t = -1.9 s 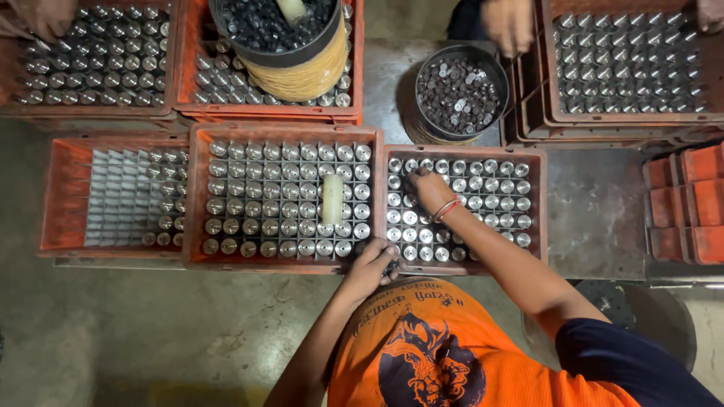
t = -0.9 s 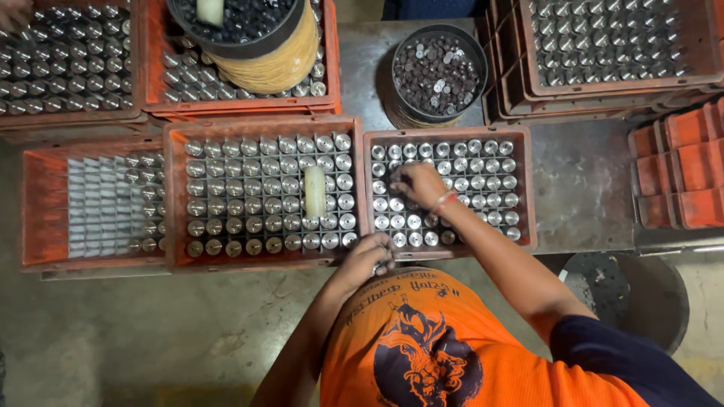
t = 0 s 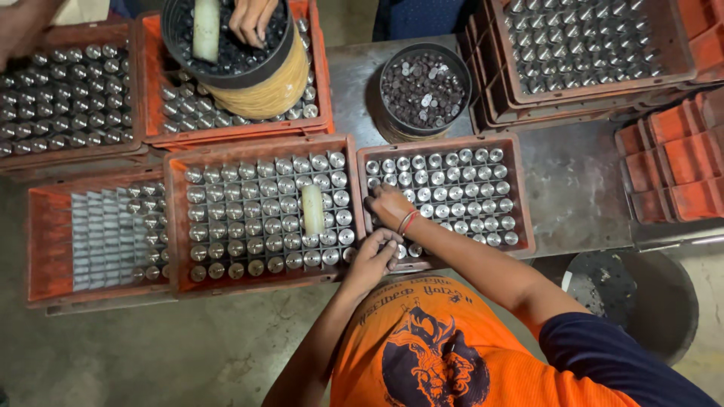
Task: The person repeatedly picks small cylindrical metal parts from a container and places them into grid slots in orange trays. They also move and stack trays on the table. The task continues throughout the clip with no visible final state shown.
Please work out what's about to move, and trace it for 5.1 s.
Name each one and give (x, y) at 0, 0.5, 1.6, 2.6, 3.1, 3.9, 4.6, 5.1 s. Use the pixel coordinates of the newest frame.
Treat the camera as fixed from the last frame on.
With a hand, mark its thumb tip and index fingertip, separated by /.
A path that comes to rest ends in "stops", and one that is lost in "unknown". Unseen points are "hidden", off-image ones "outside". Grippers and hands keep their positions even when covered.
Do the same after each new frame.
handful of small dark discs: (389, 251) (380, 246) (389, 258) (397, 275) hidden hidden (409, 213) (388, 215)
left hand: (395, 243)/(400, 241) (389, 243)/(382, 235) (391, 254)/(397, 250) (403, 257)/(413, 259) (387, 238)/(388, 233) (385, 212)/(387, 218) (405, 210)/(401, 208) (388, 203)/(397, 200)
right hand: (376, 206)/(373, 202) (390, 235)/(387, 233) (390, 198)/(397, 188) (419, 197)/(417, 190) (407, 182)/(398, 179) (397, 177)/(396, 179) (404, 205)/(402, 212) (430, 178)/(430, 171)

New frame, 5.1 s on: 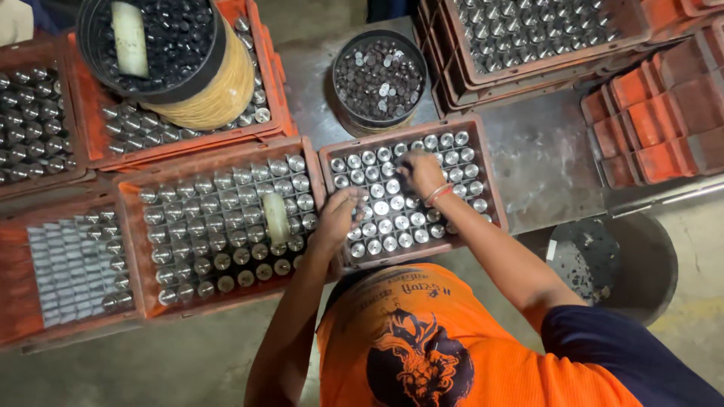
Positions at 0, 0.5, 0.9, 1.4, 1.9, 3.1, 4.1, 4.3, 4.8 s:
handful of small dark discs: (358, 210) (369, 207) (372, 206) (358, 206) (365, 208) (361, 204) (366, 203) stops
left hand: (356, 198)/(366, 194) (372, 194)/(380, 189) (381, 202)/(374, 192) (357, 195)/(357, 183) (370, 189)/(367, 192) (359, 200)/(367, 185) (361, 185)/(367, 182) (367, 188)/(370, 186) (372, 193)/(369, 181)
right hand: (397, 167)/(396, 160) (391, 163)/(388, 157) (382, 207)/(375, 192) (383, 192)/(382, 187) (376, 187)/(375, 180) (395, 183)/(396, 168) (389, 168)/(394, 164) (391, 167)/(393, 168) (377, 186)/(375, 177)

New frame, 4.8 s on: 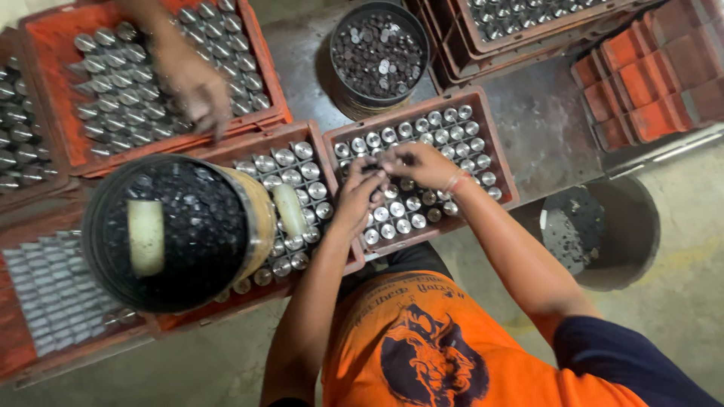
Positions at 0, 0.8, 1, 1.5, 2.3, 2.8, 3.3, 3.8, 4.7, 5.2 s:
handful of small dark discs: (377, 181) (345, 176) (348, 178) (350, 180) (365, 183) (363, 175) (367, 180) (366, 180) (366, 182) (372, 180)
left hand: (381, 175)/(376, 163) (339, 164)/(339, 156) (337, 159)/(344, 156) (343, 161)/(356, 153) (361, 160)/(366, 143) (362, 185)/(365, 164) (362, 183)/(366, 161) (363, 181)/(371, 159) (362, 161)/(368, 158) (376, 169)/(380, 164)
right hand: (385, 168)/(381, 159) (358, 202)/(360, 194) (362, 206)/(357, 198) (360, 201)/(355, 197) (389, 169)/(390, 159) (374, 202)/(370, 191) (369, 203)/(369, 181) (364, 188)/(368, 180) (395, 195)/(392, 187) (390, 193)/(386, 184)

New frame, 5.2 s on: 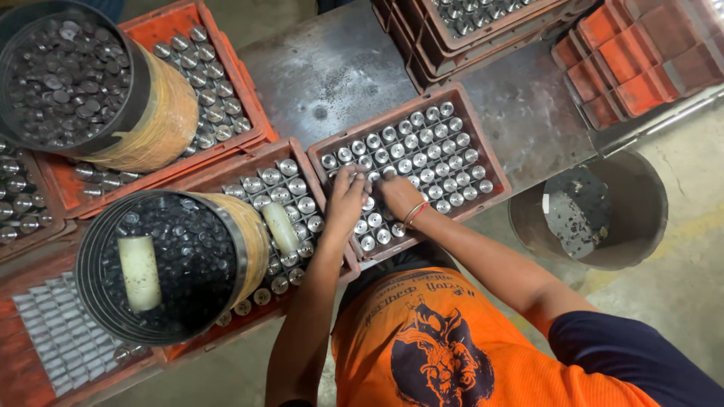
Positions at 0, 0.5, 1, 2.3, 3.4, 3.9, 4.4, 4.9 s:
handful of small dark discs: (362, 187) (389, 209) (387, 235) (386, 263) hidden hidden hidden hidden
handful of black plastic caps: hidden hidden hidden hidden hidden hidden (198, 240) (161, 261)
left hand: (365, 176)/(368, 171) (401, 204)/(390, 194) (388, 228)/(391, 219) (394, 258)/(389, 242) (391, 256)/(379, 233) (219, 248)/(190, 228) (226, 240)/(210, 235) (135, 244)/(144, 237)
right hand: (383, 198)/(378, 189) (409, 218)/(399, 207) (393, 184)/(383, 183) (358, 220)/(357, 219) (399, 218)/(395, 216) (595, 186)/(607, 183) (509, 211)/(518, 203) (505, 194)/(510, 188)

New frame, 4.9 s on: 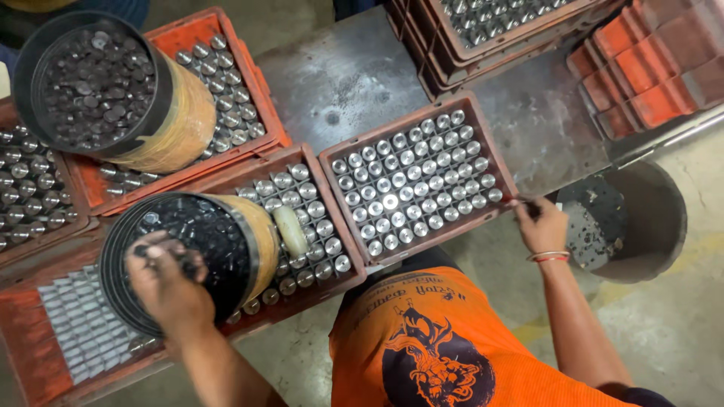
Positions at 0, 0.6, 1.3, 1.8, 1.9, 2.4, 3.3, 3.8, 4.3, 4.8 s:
handful of black plastic caps: (175, 260) (409, 252) (392, 286) (393, 277) (393, 273) (404, 261) (401, 269) (400, 272) (395, 280) (393, 278)
left hand: (151, 243)/(160, 236) (400, 257)/(408, 252) (397, 279)/(401, 281) (393, 267)/(397, 267) (392, 258)/(397, 259) (399, 238)/(400, 241) (392, 246)/(407, 258) (383, 250)/(404, 253) (393, 262)/(398, 260) (396, 263)/(396, 253)
right hand: (514, 203)/(519, 197) (434, 249)/(417, 233) (396, 219)/(395, 214) (383, 225)/(380, 221) (382, 222)/(380, 221) (405, 250)/(400, 242) (402, 216)/(393, 210) (394, 264)/(389, 260) (383, 243)/(378, 243) (400, 274)/(387, 267)

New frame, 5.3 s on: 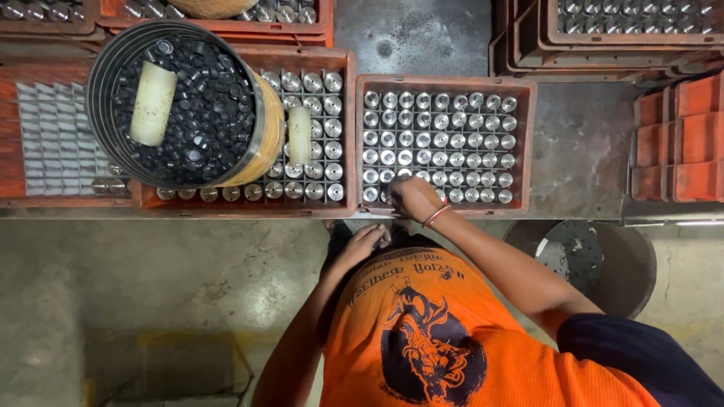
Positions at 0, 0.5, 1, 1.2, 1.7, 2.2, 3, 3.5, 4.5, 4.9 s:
handful of black plastic caps: (382, 240) (380, 238) (393, 232) (387, 234) (388, 230) (401, 224) (393, 215) (395, 225) (405, 213) (408, 222)
left hand: (387, 221)/(394, 232) (385, 222)/(388, 221) (397, 215)/(397, 213) (394, 210)/(394, 216) (395, 212)/(398, 220) (408, 213)/(407, 221) (399, 197)/(405, 208) (403, 206)/(407, 218) (408, 196)/(403, 187) (414, 202)/(414, 199)
right hand: (394, 198)/(391, 194) (389, 202)/(391, 199) (402, 225)/(401, 219) (410, 206)/(415, 201) (404, 199)/(402, 193) (408, 220)/(405, 208) (402, 204)/(404, 188) (426, 198)/(432, 191) (417, 204)/(410, 197) (441, 130)/(443, 127)

